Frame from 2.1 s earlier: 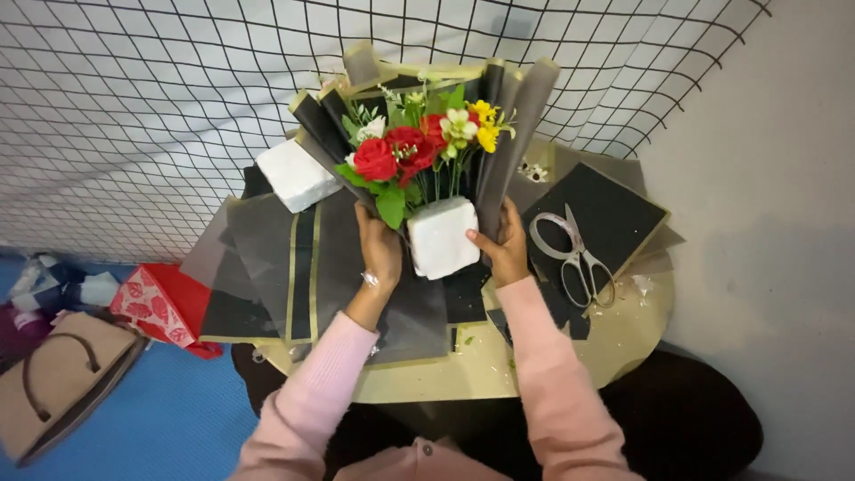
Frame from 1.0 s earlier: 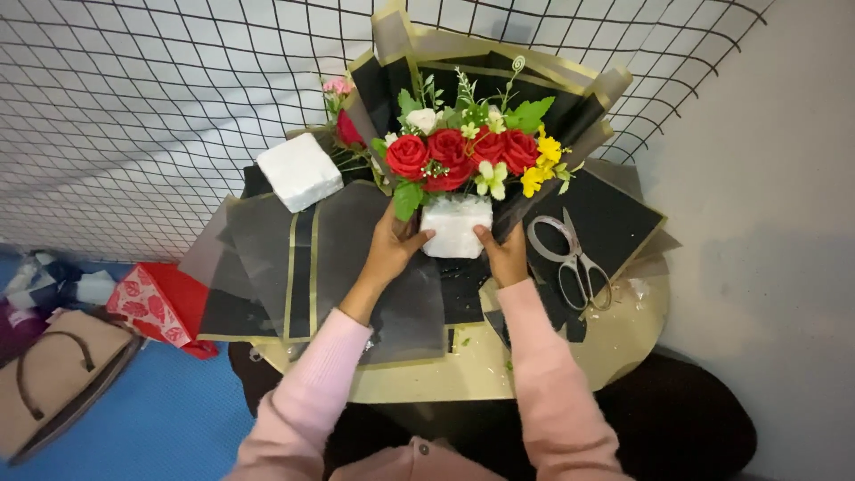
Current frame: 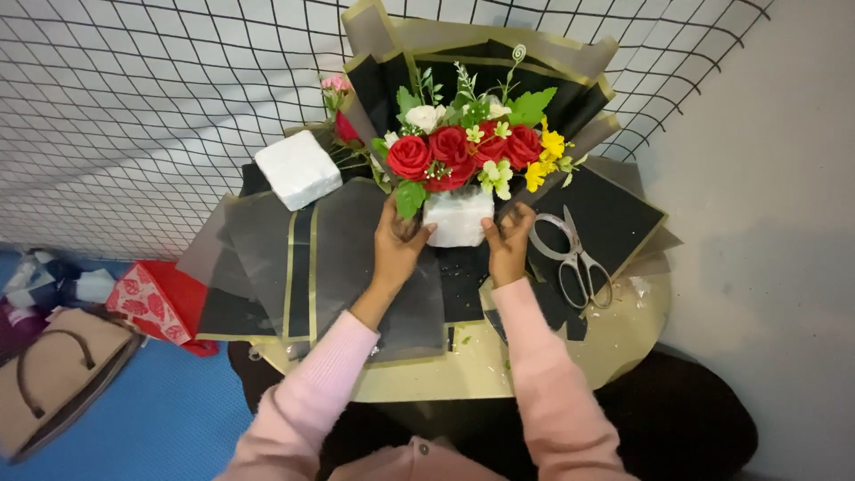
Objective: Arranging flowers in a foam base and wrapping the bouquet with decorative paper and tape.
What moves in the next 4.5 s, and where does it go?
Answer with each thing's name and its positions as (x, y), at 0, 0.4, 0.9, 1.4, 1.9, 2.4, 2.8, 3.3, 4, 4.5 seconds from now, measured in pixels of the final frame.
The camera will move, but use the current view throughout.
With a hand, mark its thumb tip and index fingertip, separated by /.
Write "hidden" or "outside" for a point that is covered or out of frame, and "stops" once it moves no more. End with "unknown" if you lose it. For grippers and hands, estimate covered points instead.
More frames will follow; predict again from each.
wrapped flower bouquet with foam base: (468, 144) (458, 134) (458, 135) (459, 142) (463, 147) (461, 148) (460, 144) (396, 182) (372, 199) (450, 152)
left hand: (438, 226)/(407, 185) (430, 218)/(410, 187) (433, 221)/(414, 206) (427, 219)/(438, 208) (437, 228)/(450, 217) (437, 229)/(450, 221) (428, 222)/(435, 217) (357, 144)/(391, 120) (266, 38)/(372, 33) (389, 206)/(410, 175)
right hand: (485, 218)/(512, 204) (478, 217)/(500, 201) (481, 218)/(499, 206) (444, 236)/(509, 191) (454, 230)/(511, 195) (453, 238)/(508, 195) (452, 241)/(508, 194) (433, 269)/(482, 200) (432, 285)/(465, 208) (451, 250)/(503, 194)

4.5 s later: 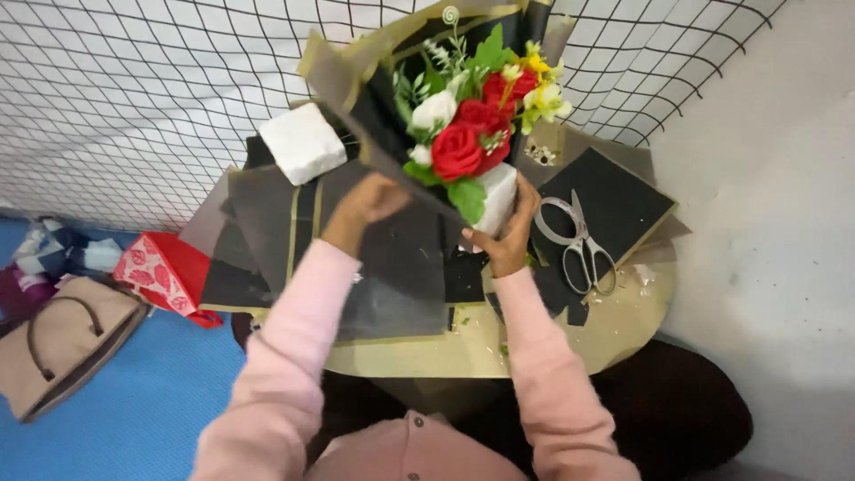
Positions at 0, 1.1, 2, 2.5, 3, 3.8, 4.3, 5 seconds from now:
wrapped flower bouquet with foam base: (461, 127) (454, 123) (445, 116) (440, 109) (429, 110) (431, 112) (443, 108) (434, 120)
small strip of clear tape: (271, 123) (271, 123) hidden hidden (471, 208) (472, 204) hidden hidden
left hand: (396, 182)/(419, 151) (463, 227)/(426, 162) (454, 225)/(461, 203) (452, 210)/(453, 172) (465, 206)/(422, 154) (472, 205)/(417, 148) (470, 216)/(437, 165) (422, 199)/(432, 189)
right hand: (458, 229)/(514, 173) (456, 224)/(502, 180) (384, 243)/(378, 216) (409, 232)/(402, 232) (468, 209)/(472, 199) (473, 201)/(487, 192) (477, 202)/(517, 190) (462, 208)/(479, 173)

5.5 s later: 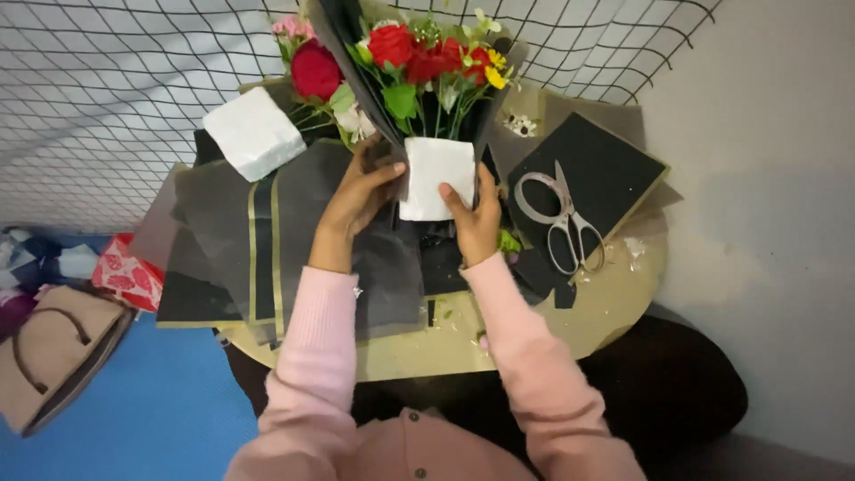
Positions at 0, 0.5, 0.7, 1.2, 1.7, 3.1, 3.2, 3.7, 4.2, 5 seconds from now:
wrapped flower bouquet with foam base: (430, 100) (429, 120) (433, 126) stops
silver scissors: (570, 220) (570, 220) (570, 220) (561, 221) (600, 208) (571, 218) (566, 222) (569, 221) (560, 225) (549, 226)
left hand: (411, 167)/(382, 136) (402, 171)/(386, 148) (373, 163)/(367, 144) (532, 195)/(524, 184) (529, 189)/(522, 172) (526, 218)/(540, 203) (526, 212)/(536, 204) (523, 218)/(533, 212) (521, 213)/(526, 211) (520, 211)/(530, 212)
right hand: (439, 182)/(481, 163) (428, 191)/(472, 173) (460, 194)/(479, 185) (559, 240)/(569, 235) (568, 213)/(590, 197) (512, 233)/(568, 205) (508, 233)/(564, 207) (508, 234)/(564, 207) (502, 234)/(559, 214) (509, 224)/(551, 213)

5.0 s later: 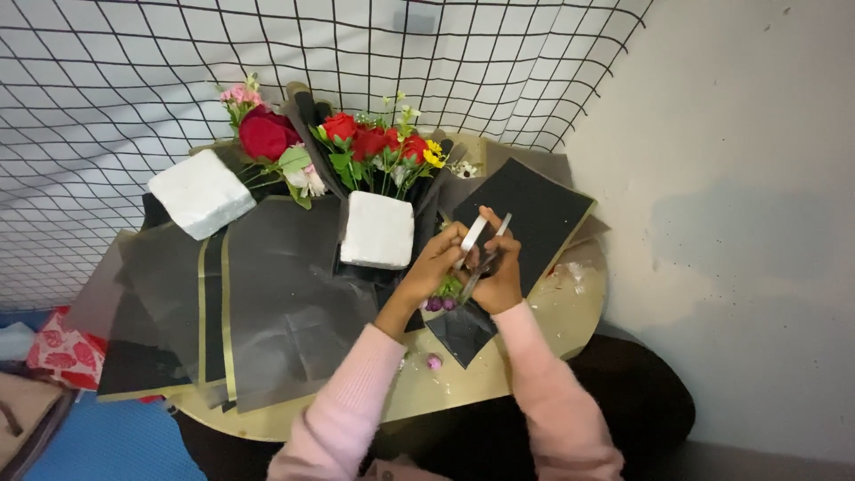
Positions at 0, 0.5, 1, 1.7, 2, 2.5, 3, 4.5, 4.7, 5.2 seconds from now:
silver scissors: (485, 262) (500, 255) (481, 261) (492, 260) (477, 267) (496, 262) (487, 266) (534, 242) stops
white tape roll: (472, 237) (480, 235) (466, 240) (473, 239) (460, 244) (479, 237) (475, 238) (495, 261) stops
left hand: (464, 247)/(472, 248) (470, 253)/(474, 258) (461, 245)/(466, 250) (464, 251)/(463, 254) (457, 246)/(465, 248) (458, 257)/(465, 259) (459, 253)/(465, 259) (475, 270)/(472, 278) (474, 267)/(472, 276) (471, 261)/(476, 268)
right hand: (454, 261)/(491, 247) (455, 265)/(507, 240) (447, 264)/(482, 251) (444, 274)/(491, 252) (448, 292)/(476, 258) (442, 266)/(492, 256) (447, 264)/(488, 256) (523, 247)/(515, 227) stops

